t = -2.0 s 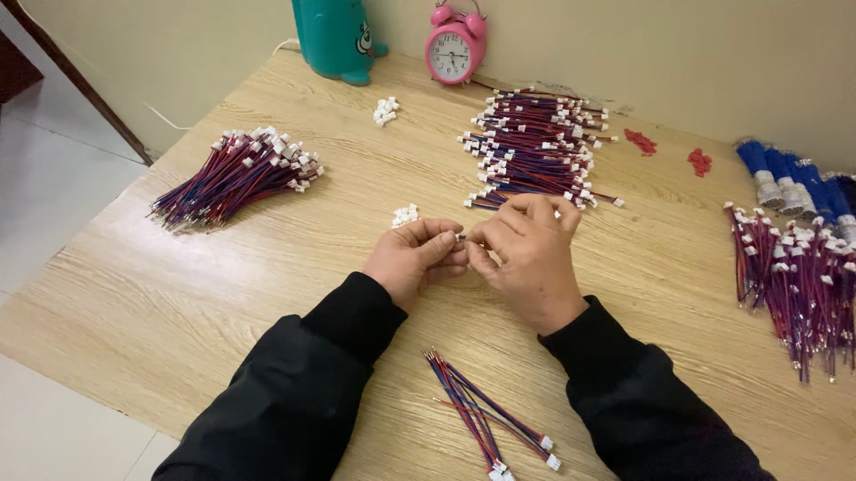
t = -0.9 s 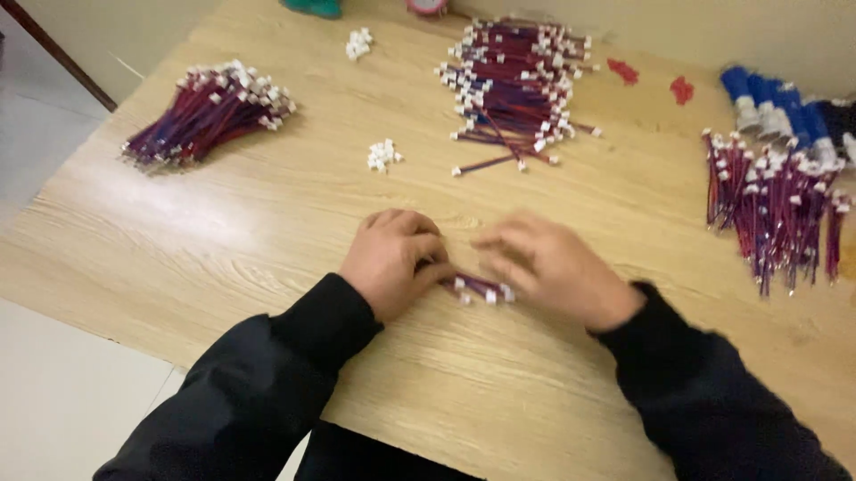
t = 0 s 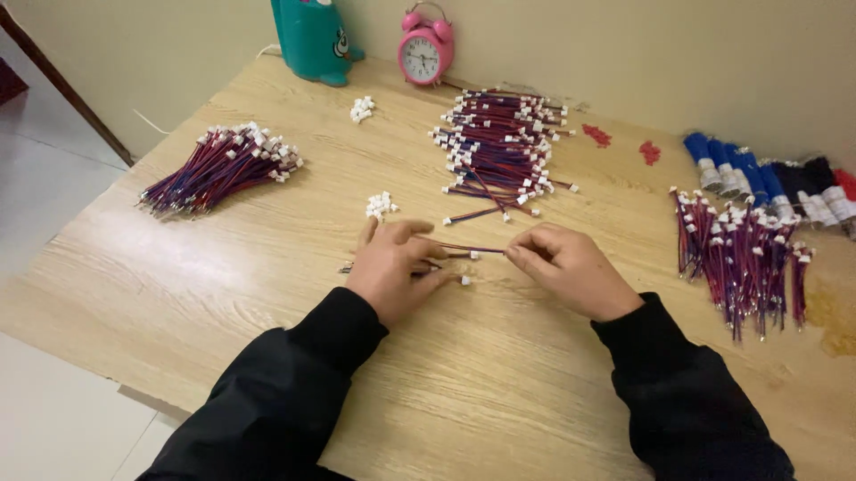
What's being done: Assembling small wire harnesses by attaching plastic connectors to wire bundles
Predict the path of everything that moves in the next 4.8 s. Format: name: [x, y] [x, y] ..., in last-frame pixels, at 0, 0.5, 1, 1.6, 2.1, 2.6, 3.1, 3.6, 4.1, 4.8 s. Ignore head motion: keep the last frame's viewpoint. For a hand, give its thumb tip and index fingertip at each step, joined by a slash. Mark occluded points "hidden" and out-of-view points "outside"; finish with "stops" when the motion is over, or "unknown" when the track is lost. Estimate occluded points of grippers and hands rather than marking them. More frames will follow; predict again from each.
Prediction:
red and blue wire harness: [468, 249] [443, 216] [477, 206] [450, 212] [447, 202] [444, 202] [443, 200] [439, 204] [440, 218] [440, 217]
small white plastic connector: hidden hidden hidden hidden hidden hidden hidden hidden [393, 207] [418, 203]
left hand: [449, 278]/[441, 255] [474, 216]/[477, 210] [442, 211]/[445, 212] [438, 214]/[441, 213] [425, 196]/[430, 200] [427, 199]/[430, 202] [424, 197]/[426, 200] [421, 198]/[424, 200] [386, 206]/[387, 196] [419, 206]/[417, 194]
right hand: [508, 253]/[507, 252] [485, 216]/[487, 219] [524, 207]/[525, 208] [450, 211]/[449, 203] [457, 205]/[455, 206] [452, 203]/[449, 204] [447, 199]/[447, 193] [442, 204]/[440, 204] [442, 216]/[441, 218] [443, 216]/[442, 215]

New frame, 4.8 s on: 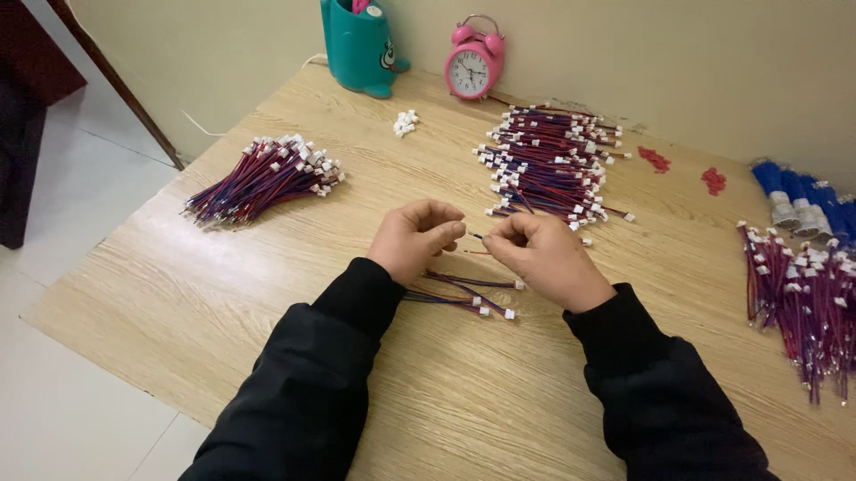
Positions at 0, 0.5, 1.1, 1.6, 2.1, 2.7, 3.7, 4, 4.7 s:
small white plastic connector: [461, 226] [465, 232] [468, 235] [471, 236] [473, 233] [477, 233] [480, 234] [480, 234] [470, 221]
left hand: [463, 229]/[460, 216] [461, 228]/[466, 220] [464, 231]/[468, 222] [467, 233]/[471, 224] [470, 231]/[474, 218] [473, 230]/[477, 222] [475, 232]/[481, 223] [479, 234]/[484, 223] [465, 219]/[470, 212]
right hand: [491, 245]/[489, 243] [492, 242]/[492, 243] [492, 243]/[495, 245] [492, 241]/[495, 245] [495, 236]/[494, 237] [493, 238]/[494, 240] [492, 236]/[492, 237] [490, 235]/[488, 235] [481, 234]/[477, 230]

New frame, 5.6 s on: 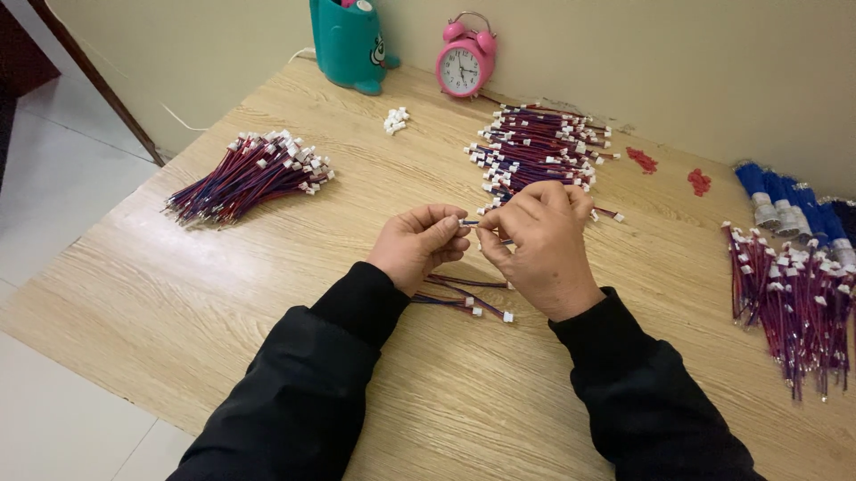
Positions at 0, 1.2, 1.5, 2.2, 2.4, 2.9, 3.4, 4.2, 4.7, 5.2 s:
red and blue wire harness: [500, 237] [493, 238] [519, 241] [517, 243] [517, 243] [517, 243] [517, 243] hidden hidden hidden
red and blue wire harness: [468, 282] [468, 282] [468, 282] [486, 260] [482, 246] [463, 243] [493, 232] [488, 231] [484, 228] [479, 227]
small white plastic connector: [461, 223] [467, 225] [482, 245] stops
left hand: [457, 220]/[463, 215] [461, 223]/[466, 217] [472, 241]/[469, 214] [479, 265]/[476, 260] [479, 246]/[475, 239] [483, 237]/[485, 237] [455, 237]/[456, 238] [464, 225]/[466, 220] [464, 219]/[466, 219] [469, 223]/[469, 225]
right hand: [484, 228]/[486, 232] [479, 222]/[481, 230] [496, 229]/[498, 226] [499, 259]/[498, 256] [504, 250]/[499, 244] [497, 244]/[493, 240] [537, 227]/[534, 215] [498, 232]/[493, 237] [493, 226]/[488, 233] [484, 224]/[482, 228]

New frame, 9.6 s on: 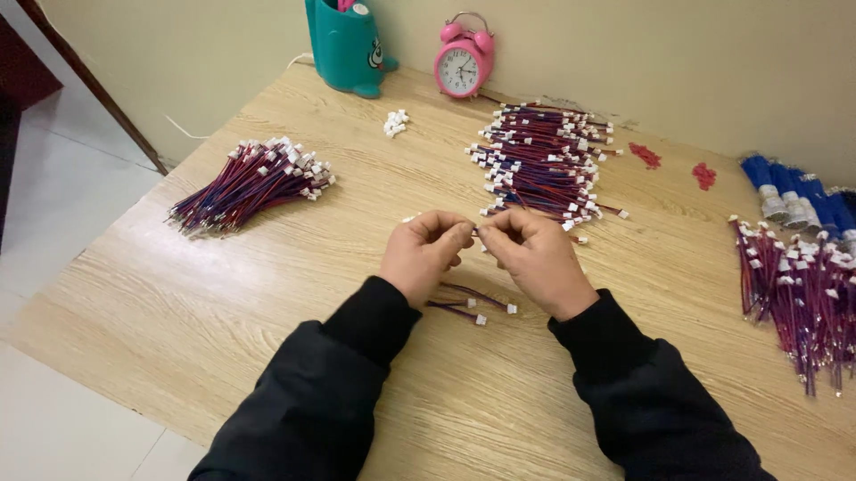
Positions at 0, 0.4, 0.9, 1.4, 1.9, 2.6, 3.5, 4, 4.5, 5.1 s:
red and blue wire harness: [477, 234] [484, 249] [477, 256] [477, 255] [481, 251] [481, 251] [482, 253] [482, 254] [477, 255] [487, 242]
small white plastic connector: hidden [429, 251] [434, 249] [445, 243] [458, 237] [459, 240] [462, 244] [465, 245] [468, 249] [459, 237]
left hand: [469, 229]/[469, 229] [393, 218]/[394, 204] [436, 251]/[433, 243] [443, 232]/[447, 221] [454, 236]/[456, 229] [452, 230]/[460, 232] [455, 234]/[464, 235] [458, 235]/[463, 238] [462, 240]/[466, 241] [455, 228]/[460, 227]
right hand: [484, 231]/[482, 230] [483, 249]/[482, 250] [481, 256]/[477, 256] [481, 255]/[479, 256] [485, 250]/[483, 252] [485, 248]/[482, 246] [483, 253]/[485, 255] [482, 254]/[485, 256] [478, 249]/[481, 253] [472, 245]/[467, 238]

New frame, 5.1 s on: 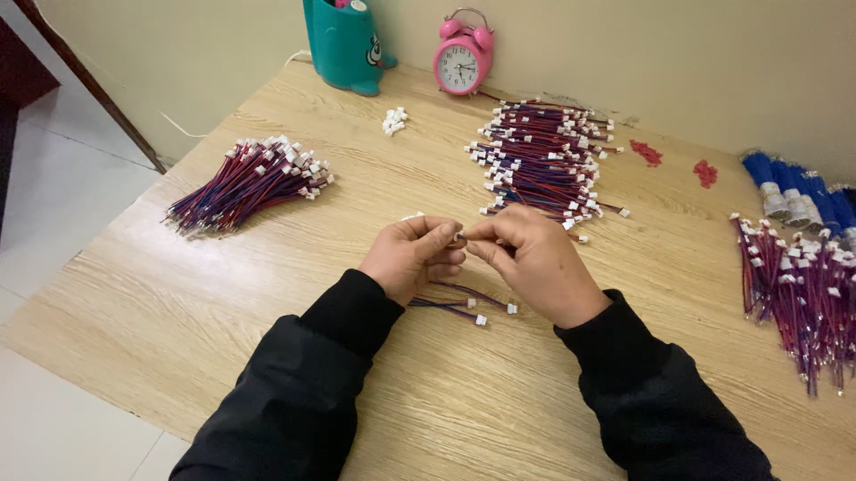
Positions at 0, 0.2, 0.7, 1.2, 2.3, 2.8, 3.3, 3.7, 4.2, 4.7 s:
red and blue wire harness: [486, 242] [483, 242] [475, 240] [479, 238] [477, 239] [476, 243] [517, 240] [522, 234] stops
red and blue wire harness: [471, 291] [471, 291] [471, 291] [471, 291] [471, 291] [471, 291] [471, 291] [491, 294] [488, 255] [501, 231]
small white plastic connector: [457, 237] [455, 239] [451, 235] [453, 234] [456, 237] [463, 239] [485, 244] stops
left hand: [453, 227]/[458, 226] [452, 227]/[453, 219] [452, 225]/[454, 219] [449, 223]/[453, 216] [452, 226]/[455, 216] [460, 230]/[462, 220] [482, 289]/[484, 266] [479, 290]/[478, 273] [489, 259]/[483, 250] [469, 240]/[473, 236]
right hand: [470, 245]/[465, 237] [467, 245]/[465, 240] [466, 238]/[472, 239] [476, 236]/[483, 243] [480, 236]/[483, 244] [473, 240]/[478, 243] [511, 247]/[512, 235] [504, 309]/[514, 297] [498, 259]/[496, 266] [526, 243]/[527, 237]

